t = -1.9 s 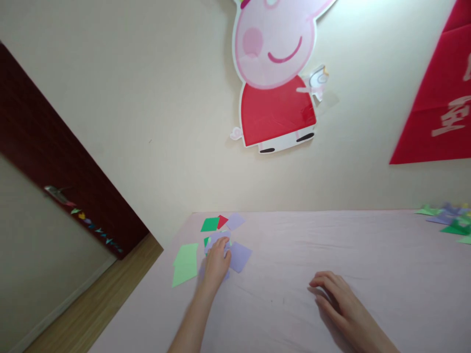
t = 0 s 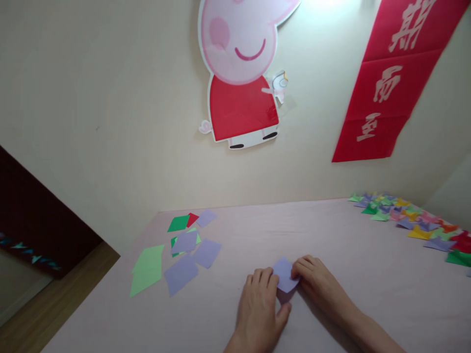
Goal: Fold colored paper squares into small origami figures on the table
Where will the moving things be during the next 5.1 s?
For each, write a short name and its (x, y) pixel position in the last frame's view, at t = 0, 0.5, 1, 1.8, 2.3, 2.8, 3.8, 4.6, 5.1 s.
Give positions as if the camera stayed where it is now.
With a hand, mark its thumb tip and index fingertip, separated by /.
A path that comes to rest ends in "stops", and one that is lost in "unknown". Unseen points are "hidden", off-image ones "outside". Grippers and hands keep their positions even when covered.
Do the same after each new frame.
lavender paper square: (285, 275) (286, 269) (282, 273) (283, 271) (285, 270) (288, 275) (283, 283) (285, 269) (280, 263)
left hand: (286, 305)/(282, 283) (275, 301)/(280, 277) (279, 309)/(281, 284) (295, 307)/(290, 282) (298, 305)/(291, 281) (279, 302)/(273, 284) (277, 302)/(278, 265) (285, 299)/(281, 276) (275, 288)/(282, 267)
right hand: (303, 279)/(294, 283) (298, 274)/(297, 286) (291, 268)/(291, 270) (291, 267)/(290, 271) (291, 273)/(288, 270) (312, 272)/(302, 258) (294, 276)/(284, 280) (302, 278)/(295, 282) (291, 260)/(294, 267)

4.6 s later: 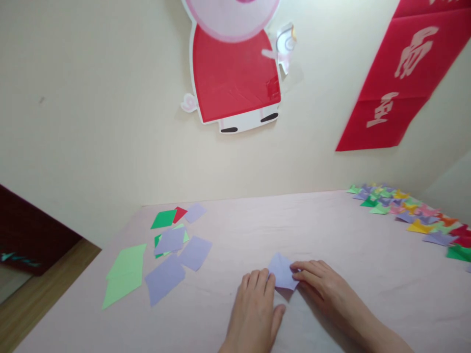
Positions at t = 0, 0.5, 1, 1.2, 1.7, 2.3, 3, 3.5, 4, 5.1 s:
lavender paper square: (283, 272) (278, 265) (279, 269) (279, 268) (279, 266) (282, 269) (278, 268) (282, 282) (287, 280) (272, 277)
left hand: (282, 304)/(277, 278) (271, 293)/(279, 268) (278, 299)/(284, 274) (280, 299)/(284, 274) (292, 305)/(289, 276) (276, 301)/(272, 280) (265, 312)/(267, 283) (255, 321)/(262, 275) (280, 282)/(271, 251) (254, 302)/(267, 288)
right hand: (301, 280)/(292, 284) (288, 259)/(291, 267) (289, 259)/(290, 264) (289, 258)/(289, 264) (287, 261)/(286, 262) (305, 265)/(298, 255) (286, 272)/(277, 259) (295, 280)/(285, 276) (301, 278)/(284, 266) (281, 271)/(283, 276)

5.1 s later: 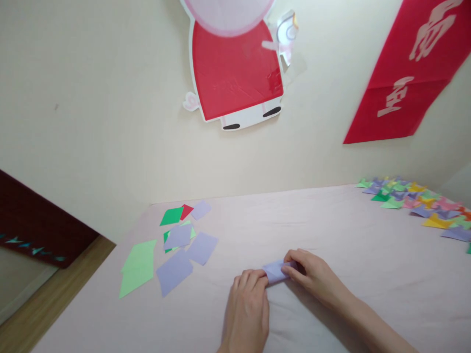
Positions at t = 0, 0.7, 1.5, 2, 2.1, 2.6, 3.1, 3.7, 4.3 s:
left hand: (259, 295)/(272, 283) (300, 332)/(279, 281) (303, 328)/(282, 281) (298, 325)/(280, 281) (298, 327)/(280, 281) (284, 320)/(268, 286) (269, 297)/(272, 257) (297, 330)/(282, 284) (288, 320)/(280, 281)
right hand: (286, 266)/(288, 271) (282, 262)/(280, 265) (283, 272)/(278, 267) (284, 272)/(279, 266) (284, 272)/(278, 266) (298, 271)/(282, 247) (305, 281)/(283, 266) (298, 288)/(282, 287) (281, 264)/(278, 259)

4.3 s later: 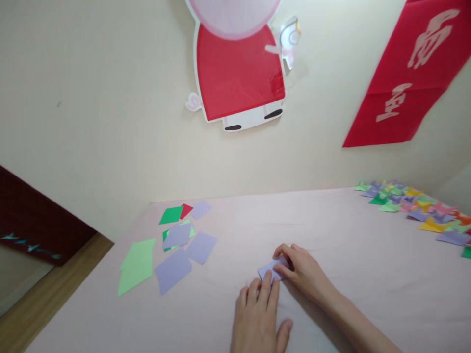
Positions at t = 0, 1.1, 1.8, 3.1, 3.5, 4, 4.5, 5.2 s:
lavender paper square: (272, 272) (269, 271) (272, 272) (261, 259) (267, 248) (265, 247) (268, 252) (264, 257)
left hand: (285, 320)/(278, 281) (294, 318)/(275, 280) (279, 314)/(267, 289) (256, 247)/(249, 239) (265, 260)/(256, 239) (263, 258)/(262, 258) (267, 259)/(264, 258) (266, 259)/(253, 235)
right hand: (279, 264)/(276, 260) (275, 260)/(274, 264) (290, 270)/(275, 249) (273, 260)/(268, 246) (278, 253)/(271, 247) (274, 257)/(271, 258) (275, 257)/(273, 261) (274, 257)/(270, 256)

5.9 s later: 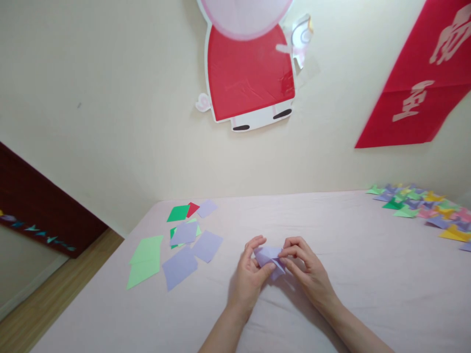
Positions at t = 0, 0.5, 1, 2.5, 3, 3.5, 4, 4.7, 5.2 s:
lavender paper square: (270, 260) (268, 261) (268, 258) (272, 268) (272, 256) (277, 261) (276, 273) stops
left hand: (276, 264)/(266, 243) (271, 259)/(268, 254) (270, 256)/(261, 248) (270, 258)/(270, 267) (275, 262)/(273, 264) (279, 265)/(277, 274) (267, 284)/(274, 280) (274, 298)/(282, 282) (275, 299)/(284, 289)
right hand: (282, 257)/(280, 261) (277, 262)/(276, 263) (282, 256)/(284, 265) (277, 261)/(279, 265) (279, 255)/(281, 261) (279, 254)/(282, 262) (278, 261)/(277, 262) (285, 268)/(285, 275) (283, 265)/(284, 271)

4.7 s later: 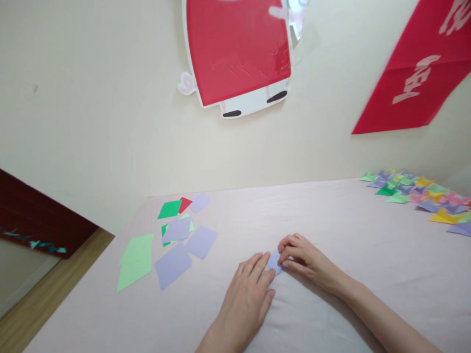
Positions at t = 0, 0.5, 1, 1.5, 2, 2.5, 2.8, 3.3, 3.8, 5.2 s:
lavender paper square: (274, 262) (274, 263) (273, 263) (272, 263) (274, 263) (275, 262) (276, 264) (275, 277) (266, 278) (267, 276)
left hand: (271, 290)/(279, 275) (272, 291)/(281, 281) (273, 289)/(283, 276) (273, 289)/(283, 275) (270, 290)/(280, 283) (267, 292)/(279, 284) (269, 298)/(281, 286) (269, 287)/(277, 285) (265, 292)/(269, 287) (257, 276)/(264, 281)
right hand: (282, 260)/(281, 267) (279, 257)/(281, 262) (279, 257)/(281, 263) (279, 257)/(281, 262) (282, 257)/(279, 255) (286, 259)/(276, 251) (289, 251)/(280, 252) (282, 280)/(274, 278) (280, 277)/(271, 284) (277, 272)/(274, 275)

